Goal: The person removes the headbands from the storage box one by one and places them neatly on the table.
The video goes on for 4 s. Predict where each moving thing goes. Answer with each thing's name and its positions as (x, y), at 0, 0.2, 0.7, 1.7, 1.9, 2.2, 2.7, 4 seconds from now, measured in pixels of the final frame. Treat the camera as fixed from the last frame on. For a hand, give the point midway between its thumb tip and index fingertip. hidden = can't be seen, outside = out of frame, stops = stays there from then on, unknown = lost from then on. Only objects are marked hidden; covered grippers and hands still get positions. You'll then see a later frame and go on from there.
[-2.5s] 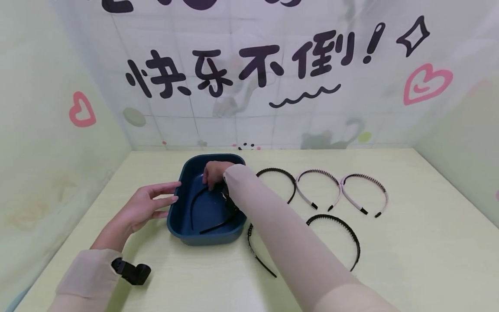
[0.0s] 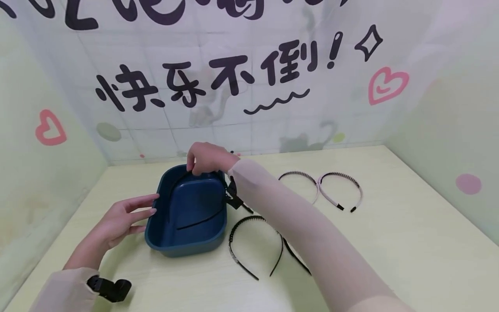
black toothed headband: (200, 201) (205, 197) (234, 192) (291, 194) (301, 195) (314, 198) (328, 207) (368, 237)
right hand: (185, 171) (192, 168) (218, 165) (272, 170) (281, 172) (292, 175) (303, 184) (338, 214)

